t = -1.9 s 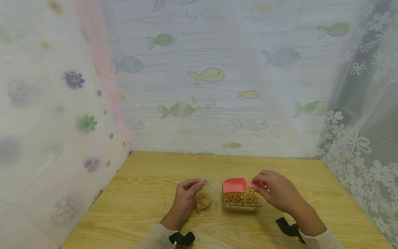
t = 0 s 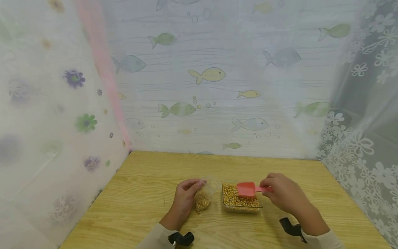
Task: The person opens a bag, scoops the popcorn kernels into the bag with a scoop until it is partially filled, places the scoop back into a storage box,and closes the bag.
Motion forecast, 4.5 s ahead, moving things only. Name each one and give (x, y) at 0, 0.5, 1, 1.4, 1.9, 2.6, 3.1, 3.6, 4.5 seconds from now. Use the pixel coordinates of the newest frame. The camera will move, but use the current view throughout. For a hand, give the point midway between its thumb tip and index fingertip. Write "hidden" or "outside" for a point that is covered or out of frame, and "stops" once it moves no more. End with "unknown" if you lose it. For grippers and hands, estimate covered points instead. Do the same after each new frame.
pink plastic scoop: (249, 190) (243, 190) (241, 192) (239, 191) (240, 191) (242, 191) (243, 189) (243, 188) (241, 184)
right hand: (259, 192) (253, 191) (250, 194) (249, 194) (249, 193) (252, 192) (255, 190) (254, 189) (253, 186)

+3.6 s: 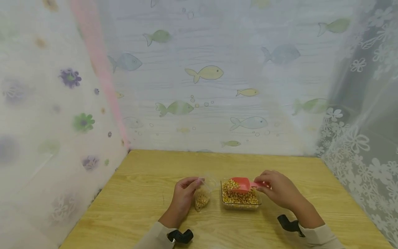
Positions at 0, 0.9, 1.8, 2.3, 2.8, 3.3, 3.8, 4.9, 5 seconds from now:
pink plastic scoop: (241, 185) (240, 182) (230, 177) (225, 178) stops
right hand: (253, 187) (251, 184) (242, 178) (236, 178) stops

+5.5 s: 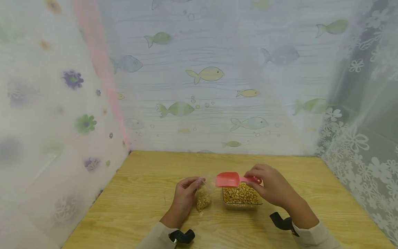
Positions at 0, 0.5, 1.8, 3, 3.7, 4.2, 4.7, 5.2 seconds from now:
pink plastic scoop: (231, 179) (240, 184) (257, 191) (249, 195) (244, 194) (240, 192) stops
right hand: (243, 182) (251, 185) (265, 188) (259, 196) (253, 196) (250, 193) stops

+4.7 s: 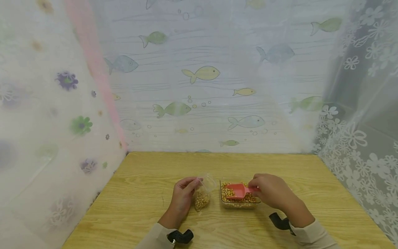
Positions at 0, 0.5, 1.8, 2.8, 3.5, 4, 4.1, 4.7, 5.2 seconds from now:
pink plastic scoop: (238, 191) (239, 192) (235, 193) (240, 189) (239, 185) (239, 181) (237, 180) (226, 175) (222, 176)
right hand: (248, 192) (248, 193) (244, 192) (250, 190) (250, 188) (250, 186) (249, 184) (239, 177) (234, 176)

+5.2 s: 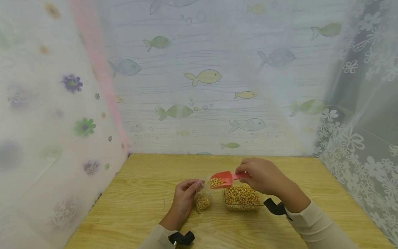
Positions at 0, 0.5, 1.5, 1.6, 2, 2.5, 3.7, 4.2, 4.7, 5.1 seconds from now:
pink plastic scoop: (224, 179) (223, 179) (221, 176) (220, 176) (219, 176) (221, 175) (246, 178) (260, 181) (257, 183) (251, 185)
right hand: (236, 180) (234, 178) (233, 175) (233, 174) (231, 174) (231, 175) (263, 171) (272, 173) (268, 175) (264, 176)

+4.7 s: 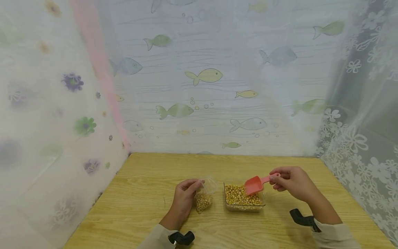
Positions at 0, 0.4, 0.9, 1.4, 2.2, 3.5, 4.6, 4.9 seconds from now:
pink plastic scoop: (257, 184) (251, 185) (245, 187) (244, 187) (244, 185) (243, 181) (227, 176) (224, 177)
right hand: (268, 176) (263, 177) (257, 179) (256, 182) (257, 180) (258, 177) (243, 168) (241, 167)

